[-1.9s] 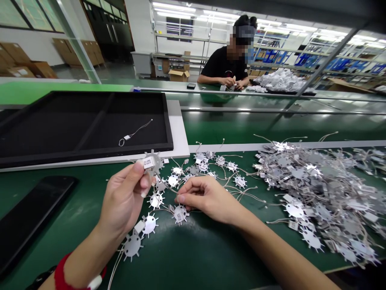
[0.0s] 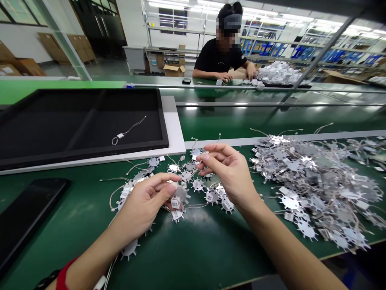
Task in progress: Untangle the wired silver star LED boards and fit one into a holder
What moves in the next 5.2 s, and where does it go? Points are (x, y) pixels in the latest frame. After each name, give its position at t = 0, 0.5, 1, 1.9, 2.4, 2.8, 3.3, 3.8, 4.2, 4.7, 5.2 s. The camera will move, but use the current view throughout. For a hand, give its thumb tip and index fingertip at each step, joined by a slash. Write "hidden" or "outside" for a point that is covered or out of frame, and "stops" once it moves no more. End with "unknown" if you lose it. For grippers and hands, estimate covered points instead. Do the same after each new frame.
silver star LED board with wire: (180, 196) (183, 195) (181, 192) (166, 175) (168, 175) (170, 176) (171, 176) (177, 192) (157, 168) (166, 175) (164, 177)
left hand: (180, 183)/(183, 181) (183, 186)/(181, 192) (181, 188)/(185, 190) (166, 168)/(166, 169) (167, 169)/(168, 168) (167, 171)/(172, 174) (168, 172)/(171, 180) (175, 183)/(175, 180) (155, 163)/(153, 163) (166, 171)/(162, 170) (161, 167)/(162, 163)
right hand: (200, 154)/(203, 150) (200, 155)/(203, 151) (201, 161)/(203, 157) (171, 208)/(162, 210) (174, 193)/(171, 196) (179, 184)/(177, 187) (180, 185)/(177, 189) (195, 161)/(196, 172) (190, 168)/(189, 173) (175, 184)/(170, 184) (171, 195)/(168, 201)

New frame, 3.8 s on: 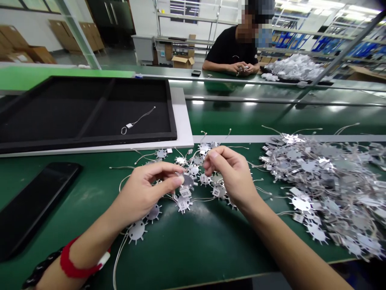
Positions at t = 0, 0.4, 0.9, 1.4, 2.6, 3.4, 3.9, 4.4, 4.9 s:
silver star LED board with wire: (186, 183) (167, 158) (176, 166) (174, 168) (178, 174) (176, 171) (175, 169) (174, 170) (166, 168)
left hand: (185, 175)/(185, 171) (166, 153)/(163, 153) (178, 161)/(172, 160) (173, 157)/(173, 154) (185, 173)/(177, 161) (186, 176)/(183, 166) (182, 168)/(183, 165) (184, 170)/(183, 168) (173, 171)/(174, 168)
right hand: (207, 154)/(207, 164) (200, 161)/(198, 165) (184, 176)/(179, 175) (179, 186)/(176, 191) (188, 176)/(181, 170) (188, 176)/(183, 170) (194, 165)/(183, 165) (185, 178)/(181, 178) (193, 170)/(192, 179)

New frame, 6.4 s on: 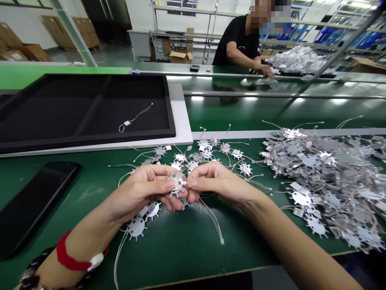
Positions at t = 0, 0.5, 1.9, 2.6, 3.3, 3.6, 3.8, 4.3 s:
silver star LED board with wire: (177, 184) (171, 178) (155, 165) (155, 164) (148, 169) (149, 171) (153, 172) (179, 181)
left hand: (185, 184)/(185, 186) (179, 177)/(180, 177) (163, 166)/(165, 162) (163, 165)/(165, 163) (150, 171)/(158, 166) (154, 172)/(159, 167) (153, 172)/(160, 168) (188, 177)/(188, 172)
right hand: (185, 183)/(186, 193) (188, 187)/(188, 196) (190, 175)/(185, 178) (190, 174)/(187, 178) (185, 189)/(189, 187) (183, 189)/(187, 188) (184, 185)/(187, 185) (186, 178)/(184, 185)

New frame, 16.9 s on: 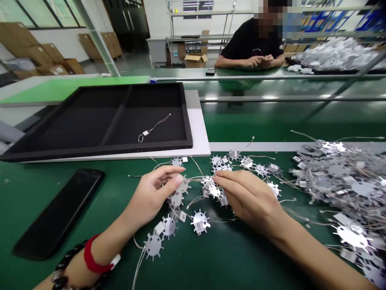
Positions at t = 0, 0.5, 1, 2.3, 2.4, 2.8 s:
silver star LED board with wire: (181, 184) (192, 193) (187, 184) (193, 194) stops
left hand: (182, 178)/(184, 172) (190, 191)/(194, 190) (185, 182)/(188, 184) (190, 191)/(193, 192) stops
right hand: (227, 185)/(213, 181) (228, 183)/(213, 176) (223, 190)/(213, 187) (213, 192)/(211, 192) (213, 192)/(211, 195) (221, 192)/(209, 200)

